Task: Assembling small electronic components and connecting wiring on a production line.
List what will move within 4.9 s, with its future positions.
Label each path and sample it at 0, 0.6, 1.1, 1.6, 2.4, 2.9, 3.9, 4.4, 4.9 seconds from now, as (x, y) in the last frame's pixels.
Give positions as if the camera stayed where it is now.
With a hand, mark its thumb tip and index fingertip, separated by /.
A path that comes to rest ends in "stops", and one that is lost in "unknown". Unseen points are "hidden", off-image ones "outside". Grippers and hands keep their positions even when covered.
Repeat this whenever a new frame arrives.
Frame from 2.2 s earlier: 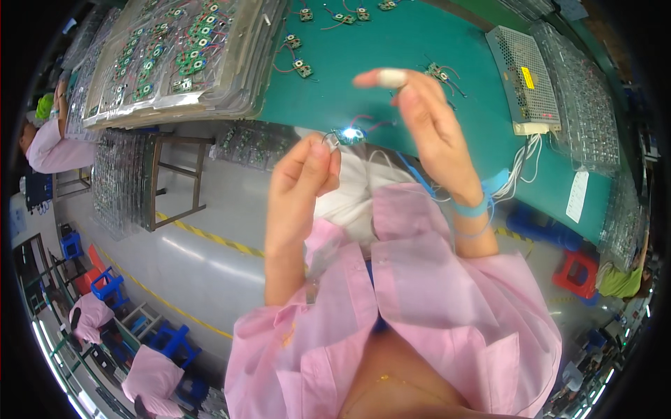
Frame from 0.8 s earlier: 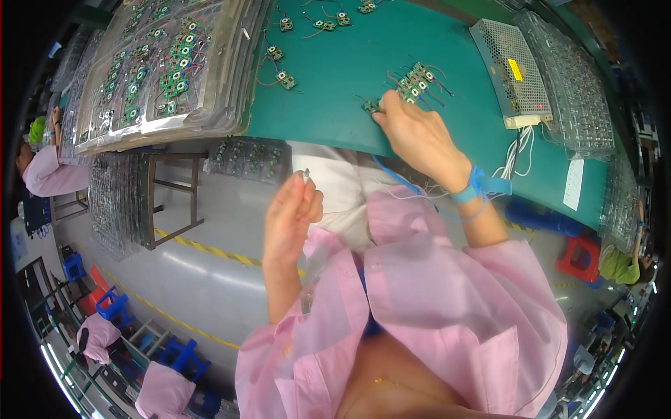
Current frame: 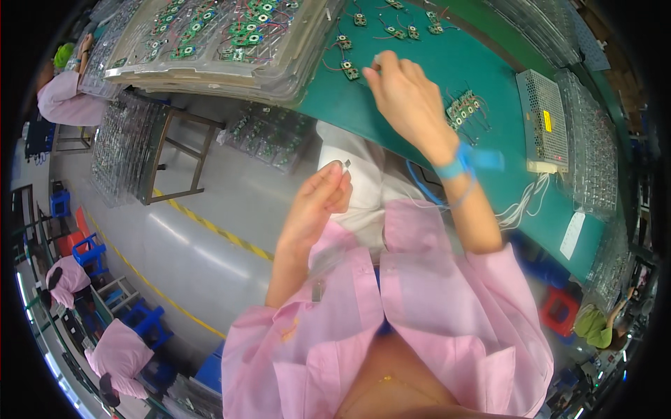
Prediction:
white test cable with plug: (345, 167) (330, 155) (365, 132) (369, 134) (369, 133) (375, 135) (345, 158) (340, 160) (338, 157)
small green circuit board with wires: (350, 71) (373, 73) (388, 114) (388, 117) (386, 118) (383, 124) (538, 125) (413, 78) (415, 79)
left hand: (336, 166)/(343, 185) (323, 156)/(335, 175) (363, 140)/(370, 136) (364, 143)/(367, 137) (364, 143)/(365, 138) (370, 141)/(376, 145) (348, 159)/(353, 185) (330, 159)/(337, 184) (325, 156)/(334, 180)
right hand: (373, 73)/(390, 71) (375, 77)/(375, 83) (401, 114)/(389, 120) (402, 115)/(391, 123) (403, 115)/(390, 122) (399, 122)/(375, 122) (516, 128)/(502, 166) (422, 76)/(433, 74) (345, 41)/(361, 35)

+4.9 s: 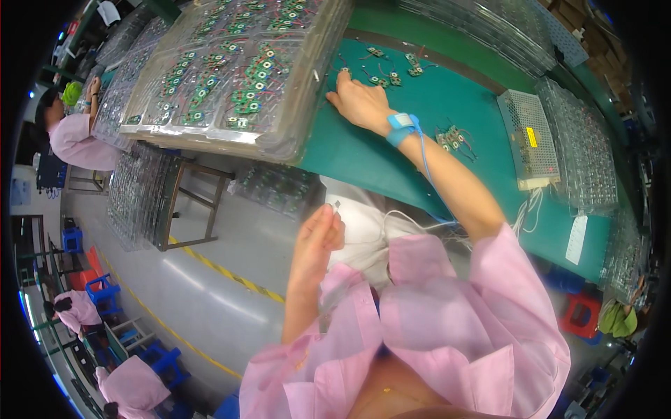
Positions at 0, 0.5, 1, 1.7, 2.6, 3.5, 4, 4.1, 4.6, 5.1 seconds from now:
white test cable with plug: (335, 206) (324, 201) (356, 182) (370, 188) (379, 209) (340, 210) (341, 205) (345, 204) (337, 206) (345, 191)
small green circuit board with wires: (336, 107) (337, 114) (366, 172) (380, 181) (392, 203) (395, 127) (382, 159) stops
small green circuit board with wires: (345, 74) (345, 74) (345, 74) (345, 74) (345, 74) (345, 74) (345, 74) (345, 74) (339, 70) (379, 99)
left hand: (324, 206)/(334, 227) (318, 197)/(330, 214) (351, 192)/(362, 184) (369, 196)/(376, 194) (363, 211)/(372, 231) (332, 210)/(341, 229) (334, 206)/(342, 225) (336, 204)/(344, 223) (329, 206)/(338, 225) (337, 193)/(349, 207)
right hand: (333, 95)/(347, 87) (341, 123)/(348, 124) (380, 167)/(372, 175) (389, 177)/(377, 185) (401, 193)/(394, 219) (411, 116)/(420, 118) (403, 108)/(408, 104) (391, 74)/(397, 71) (341, 71)/(353, 65) (395, 100)/(392, 110)

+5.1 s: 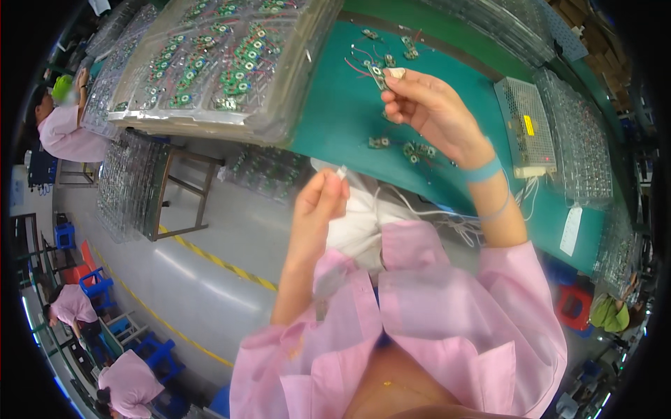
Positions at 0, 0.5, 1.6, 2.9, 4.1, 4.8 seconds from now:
white test cable with plug: (341, 173) (377, 169) (383, 182) (385, 214) (346, 190) (342, 183)
small green circuit board with wires: (379, 76) (396, 154) (398, 173) (404, 213) (390, 133) (390, 133)
small green circuit board with wires: (376, 62) (376, 62) (376, 62) (376, 62) (376, 62) (387, 48)
left hand: (332, 175)/(344, 190) (375, 177)/(389, 176) (384, 186)/(391, 193) (378, 212)/(385, 222) (339, 188)/(347, 204) (335, 179)/(343, 195)
right hand: (396, 78)/(392, 89) (407, 160)/(406, 169) (403, 171)/(392, 178) (402, 195)/(406, 223) (396, 81)/(401, 76) (387, 49)/(389, 54)

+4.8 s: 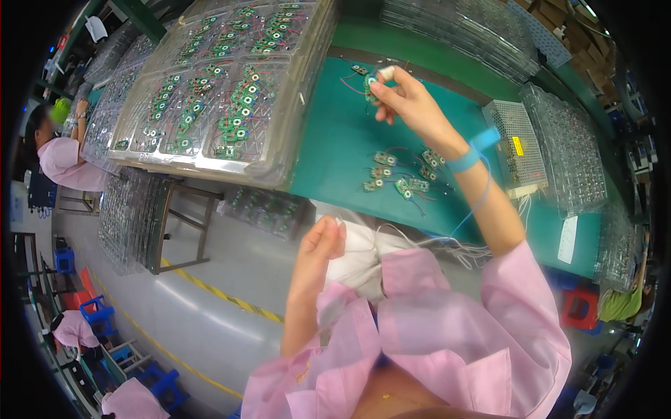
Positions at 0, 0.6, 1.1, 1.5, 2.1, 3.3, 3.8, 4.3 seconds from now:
white test cable with plug: (339, 223) (365, 188) (376, 196) (362, 195) (373, 226) (311, 208) (335, 40) (336, 31)
small green circuit board with wires: (372, 90) (382, 174) (390, 186) (387, 190) (399, 217) (401, 116) (396, 128) (386, 137)
left hand: (332, 220)/(340, 235) (364, 197)/(371, 194) (378, 204)/(378, 201) (369, 202)/(377, 216) (372, 229)/(383, 238) (307, 209)/(318, 218) (348, 54)/(358, 65) (347, 37)/(365, 45)
right hand: (373, 91)/(375, 95) (397, 168)/(383, 175) (404, 180)/(388, 184) (435, 156)/(414, 154) (414, 210)/(423, 243) (407, 118)/(411, 126) (405, 125)/(412, 121) (404, 122)/(407, 119)

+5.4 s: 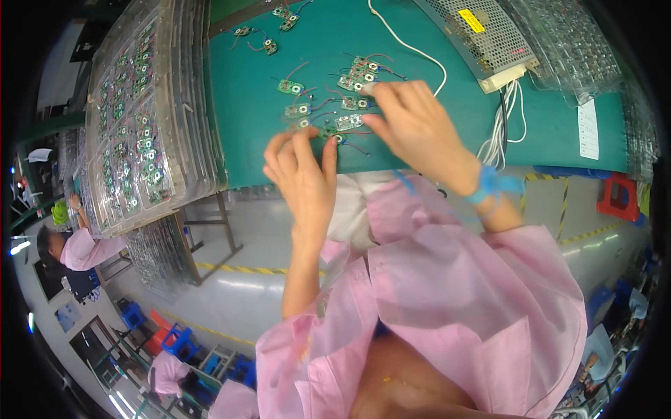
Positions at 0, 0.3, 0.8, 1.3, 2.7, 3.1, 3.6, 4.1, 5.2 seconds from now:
small green circuit board with wires: (331, 134) (338, 144) (335, 150) (342, 150) (351, 138) (332, 137) (294, 136) hidden hidden
small green circuit board with wires: (349, 123) (349, 123) (342, 127) (343, 124) (350, 111) (349, 103) (294, 107) (87, 204) (108, 203)
left hand: (331, 144)/(316, 130) (342, 155)/(326, 142) (328, 146)/(328, 142) (336, 142)/(331, 133) (347, 121)/(342, 114) (345, 107)/(347, 103) (283, 100)/(289, 97) (90, 190)/(93, 186) (104, 207)/(101, 197)
right hand: (372, 118)/(375, 96) (360, 122)/(364, 99) (358, 126)/(362, 110) (361, 118)/(366, 107) (362, 113)/(368, 107) (364, 116)/(369, 112) (382, 81)/(372, 92) (355, 108)/(352, 119) (346, 114)/(345, 121)

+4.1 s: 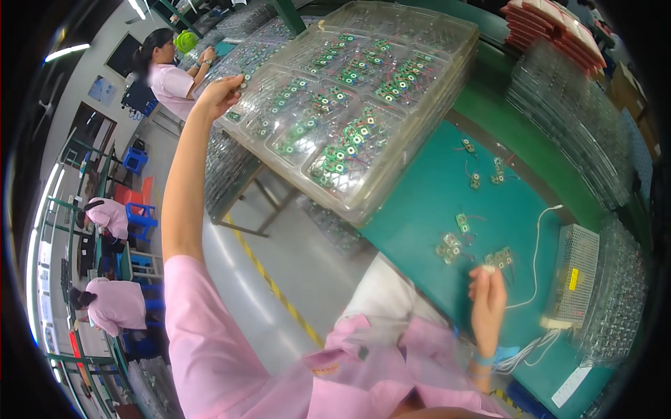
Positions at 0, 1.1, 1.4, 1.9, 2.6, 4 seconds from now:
small green circuit board with wires: (241, 84) (246, 102) (251, 105) hidden hidden hidden
bunch of green wired circuit boards: (499, 259) (499, 259) (499, 259) (499, 259) (499, 259) (479, 283)
left hand: (256, 81)/(260, 81) (240, 100)/(247, 91) (237, 105)/(253, 90) (265, 128)/(278, 114) (440, 273)/(448, 260) (472, 282)/(474, 275)
right hand: (481, 274)/(472, 277) (476, 274)/(470, 275) (472, 283)/(466, 284) (463, 267)/(475, 259) (468, 273)/(470, 262) (480, 286)/(480, 280)

